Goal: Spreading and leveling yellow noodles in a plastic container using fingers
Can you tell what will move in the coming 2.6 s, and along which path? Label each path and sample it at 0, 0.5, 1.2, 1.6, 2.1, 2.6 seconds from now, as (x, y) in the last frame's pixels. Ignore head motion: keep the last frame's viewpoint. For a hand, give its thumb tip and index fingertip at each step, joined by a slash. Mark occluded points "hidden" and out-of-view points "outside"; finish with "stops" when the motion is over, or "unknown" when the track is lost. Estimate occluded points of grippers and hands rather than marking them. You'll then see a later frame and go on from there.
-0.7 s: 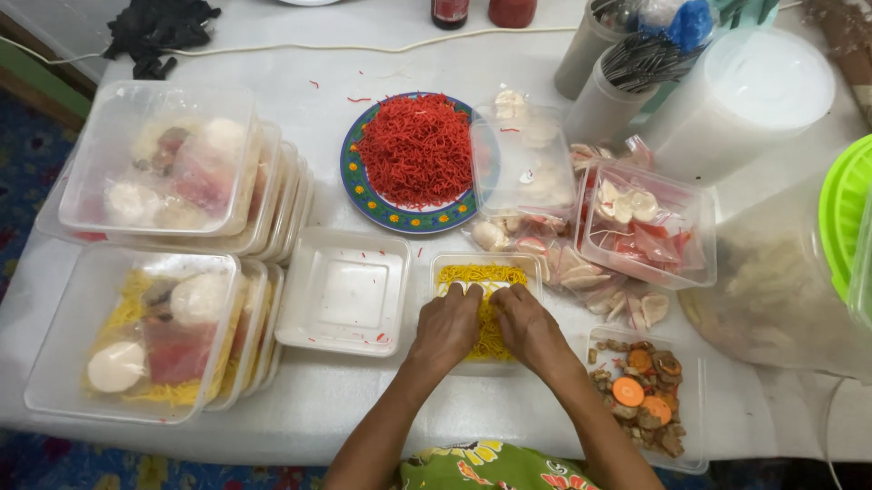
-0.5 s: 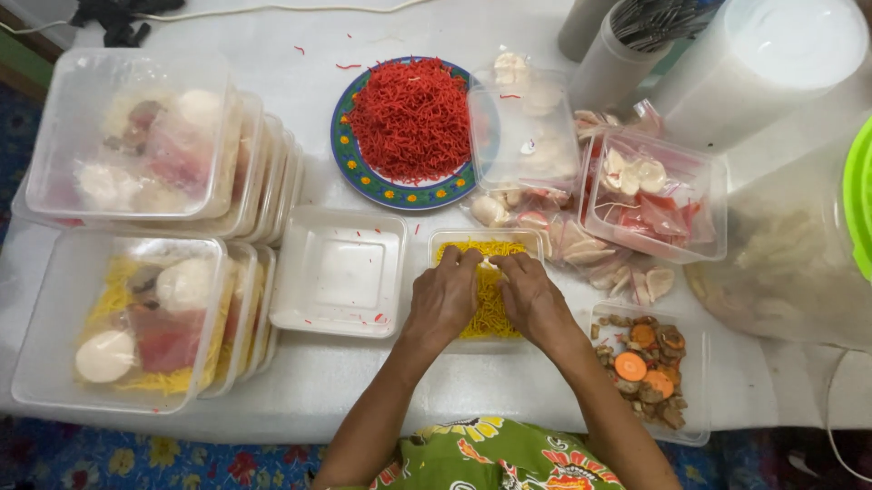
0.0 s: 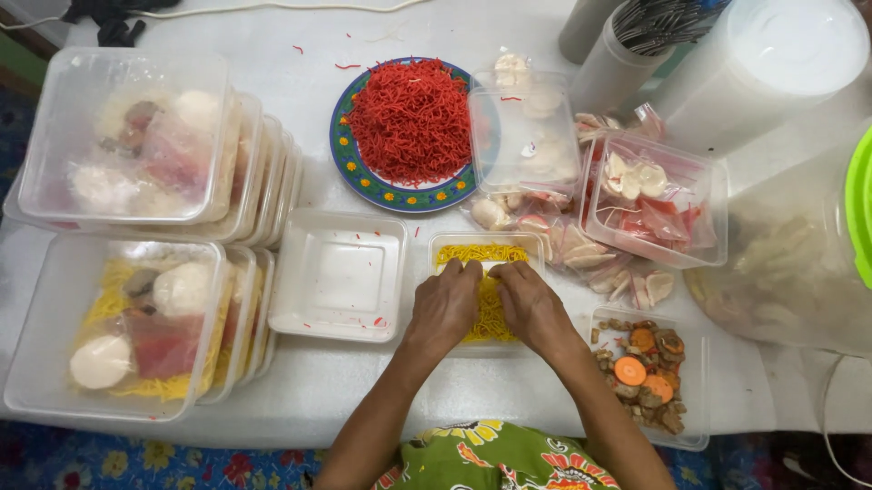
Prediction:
left hand: (466, 293)/(473, 282) (465, 313)/(475, 294) (463, 314)/(470, 301) (467, 312)/(475, 293) (467, 305)/(473, 281) (474, 298)/(477, 268)
right hand: (503, 287)/(492, 276) (502, 307)/(493, 293) (500, 315)/(490, 295) (499, 320)/(492, 294) (494, 317)/(488, 287) (497, 306)/(489, 273)

